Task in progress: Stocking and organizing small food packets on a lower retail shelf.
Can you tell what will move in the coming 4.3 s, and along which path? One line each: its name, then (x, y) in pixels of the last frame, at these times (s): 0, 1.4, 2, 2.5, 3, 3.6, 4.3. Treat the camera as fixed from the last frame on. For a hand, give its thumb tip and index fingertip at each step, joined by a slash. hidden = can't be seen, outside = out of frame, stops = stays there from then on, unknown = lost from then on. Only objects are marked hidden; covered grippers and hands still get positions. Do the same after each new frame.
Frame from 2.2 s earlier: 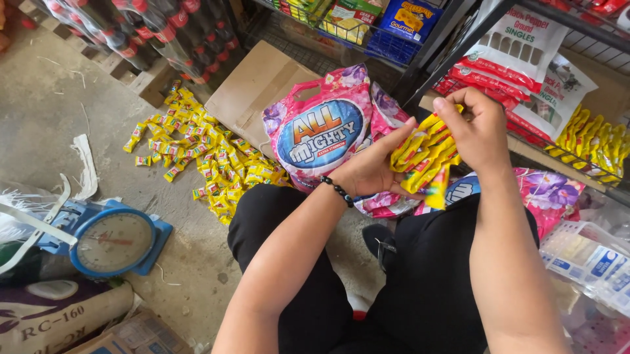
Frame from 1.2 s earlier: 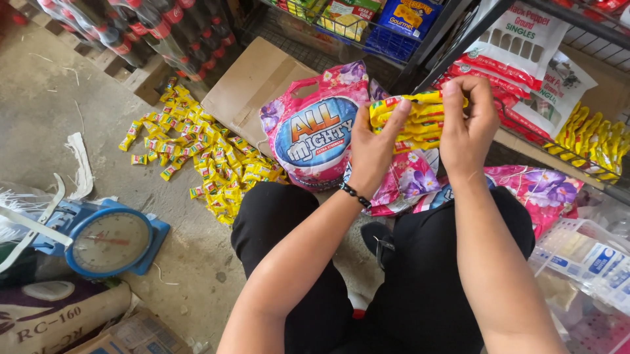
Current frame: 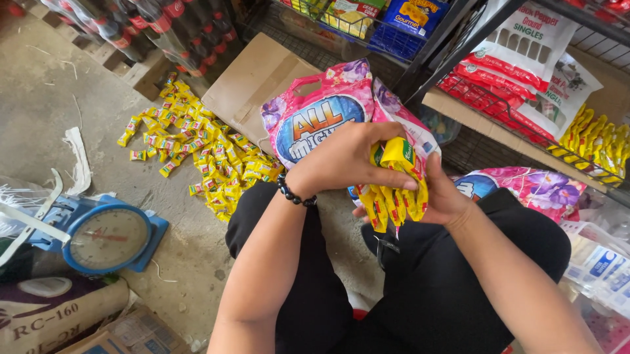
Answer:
strip of yellow seasoning packets: (396, 187) (457, 257) (499, 262) (597, 254) (629, 227) outside outside
left hand: (413, 189)/(400, 150) (441, 244)/(449, 239) (473, 244)/(492, 250) (572, 238)/(578, 237) (626, 205)/(617, 194) outside outside
right hand: (440, 153)/(371, 153) (483, 274)/(486, 244) (503, 281)/(532, 259) (602, 272)/outside outside outside outside

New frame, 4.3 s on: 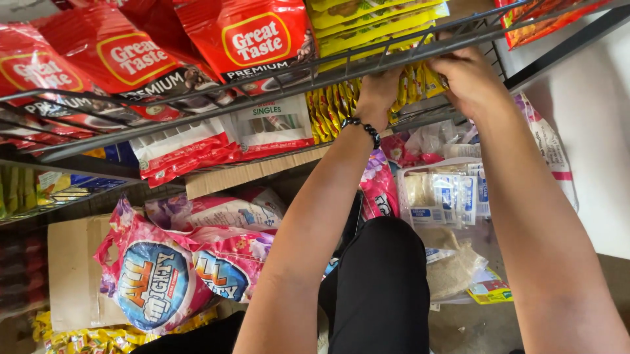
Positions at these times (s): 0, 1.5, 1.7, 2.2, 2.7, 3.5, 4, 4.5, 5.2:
strip of yellow seasoning packets: (418, 84) (416, 87) (415, 85) (402, 82) (405, 81) (406, 120) hidden hidden hidden
left hand: (400, 60)/(398, 58) (409, 97)/(408, 82) (412, 92)/(403, 73) (386, 83)/(380, 73) (358, 223)/(357, 215) outside/(234, 343) outside outside outside
right hand: (429, 63)/(424, 42) (416, 75)/(419, 61) (415, 73)/(420, 54) (419, 60)/(418, 55) (395, 106)/(419, 94) (402, 108)/(407, 107) unknown

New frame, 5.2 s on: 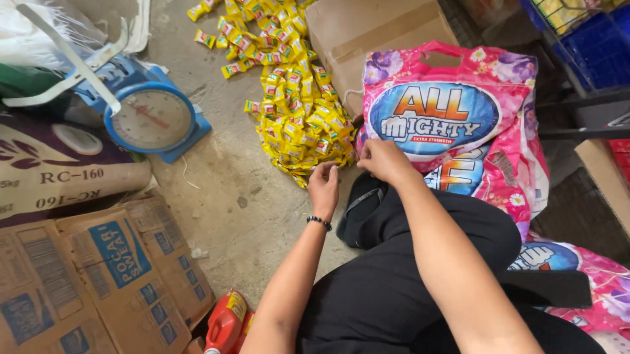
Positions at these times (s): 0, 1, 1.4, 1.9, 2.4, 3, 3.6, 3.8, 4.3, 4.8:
strip of yellow seasoning packets: hidden (350, 138) (364, 147) (373, 152) (392, 157) (391, 175) (402, 186) (403, 193) (387, 175) (386, 192)
left hand: (335, 166)/(335, 163) (347, 134)/(349, 143) (350, 138)/(355, 139) (333, 137)/(345, 132) (348, 137)/(365, 133) (384, 193)/(391, 194) (368, 165)/(344, 155) (370, 183)/(369, 163) (401, 211)/(389, 214) (392, 198)/(397, 185)
right hand: (356, 162)/(361, 156) (365, 157)/(367, 142) (359, 168)/(364, 141) (399, 165)/(392, 150) (428, 166)/(419, 157) (398, 171)/(384, 161) (443, 223)/(432, 212) (463, 226)/(451, 227) (418, 182)/(412, 145) (416, 159)/(396, 172)

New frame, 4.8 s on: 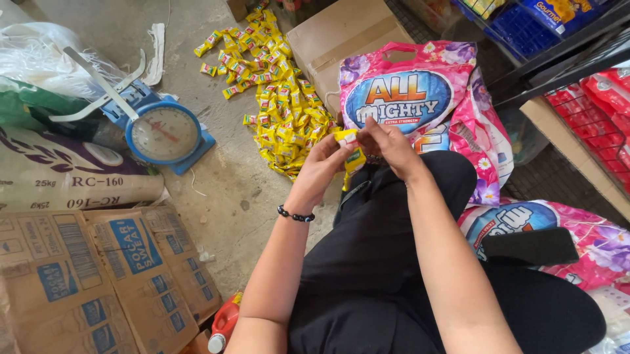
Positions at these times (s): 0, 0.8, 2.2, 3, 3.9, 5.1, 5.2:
strip of yellow seasoning packets: (350, 149) (356, 155) (327, 154) (317, 153) (282, 166) (341, 161) (343, 163)
left hand: (351, 146)/(356, 139) (342, 156)/(332, 126) (279, 130)/(307, 118) (269, 127)/(296, 112) (188, 138)/(212, 118) (329, 141)/(335, 131) (341, 145)/(336, 132)
right hand: (372, 121)/(360, 137) (376, 139)/(361, 138) (341, 159)/(334, 163) (335, 184)/(327, 180) (349, 178)/(337, 170) (351, 155)/(348, 144) (351, 152)/(352, 142)

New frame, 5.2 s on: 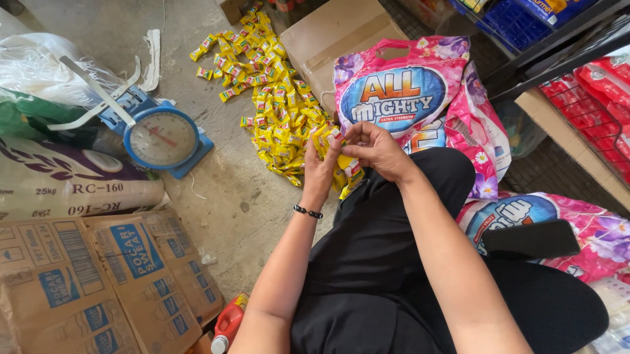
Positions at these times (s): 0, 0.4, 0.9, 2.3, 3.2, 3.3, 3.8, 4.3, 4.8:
strip of yellow seasoning packets: (339, 159) (336, 157) (329, 150) (294, 175) (332, 155) (333, 155) (334, 156) (336, 158) (339, 163)
left hand: (336, 141)/(331, 129) (348, 149)/(337, 134) (346, 148)/(332, 128) (265, 141)/(265, 130) (315, 138)/(326, 130) (316, 138)/(323, 127) (326, 136)/(318, 126) (323, 136)/(320, 127) (341, 141)/(330, 119)
right hand: (346, 148)/(347, 138) (348, 145)/(352, 137) (343, 146)/(334, 139) (356, 163)/(339, 159) (350, 146)/(344, 145) (347, 148)/(342, 146) (345, 140)/(331, 144) (338, 177)/(331, 151) (342, 183)/(332, 162)

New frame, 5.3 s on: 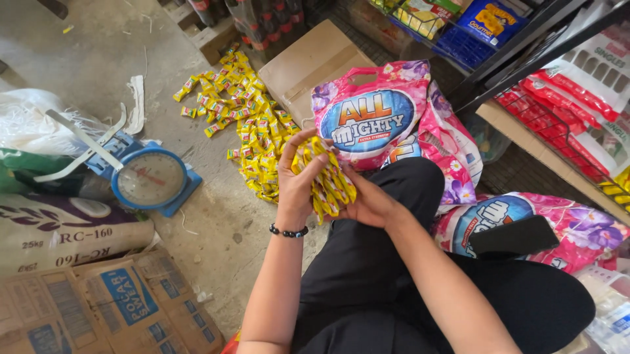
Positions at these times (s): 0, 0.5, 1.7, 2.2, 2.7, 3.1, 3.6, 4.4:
strip of yellow seasoning packets: (327, 181) (367, 189) (468, 229) (475, 248) (470, 233) (455, 242) (456, 263) (462, 252)
left hand: (326, 157)/(315, 131) (368, 165)/(355, 139) (444, 202)/(452, 198) (458, 201)/(488, 230) (447, 190)/(491, 222) (448, 200)/(468, 224) (469, 228)/(478, 252) (459, 213)/(480, 238)
right hand: (350, 163)/(318, 171) (414, 190)/(379, 176) (490, 197)/(493, 192) (475, 215)/(476, 205) (521, 188)/(522, 175) (495, 239)/(466, 221) (485, 228)/(472, 219) (512, 234)/(485, 213)

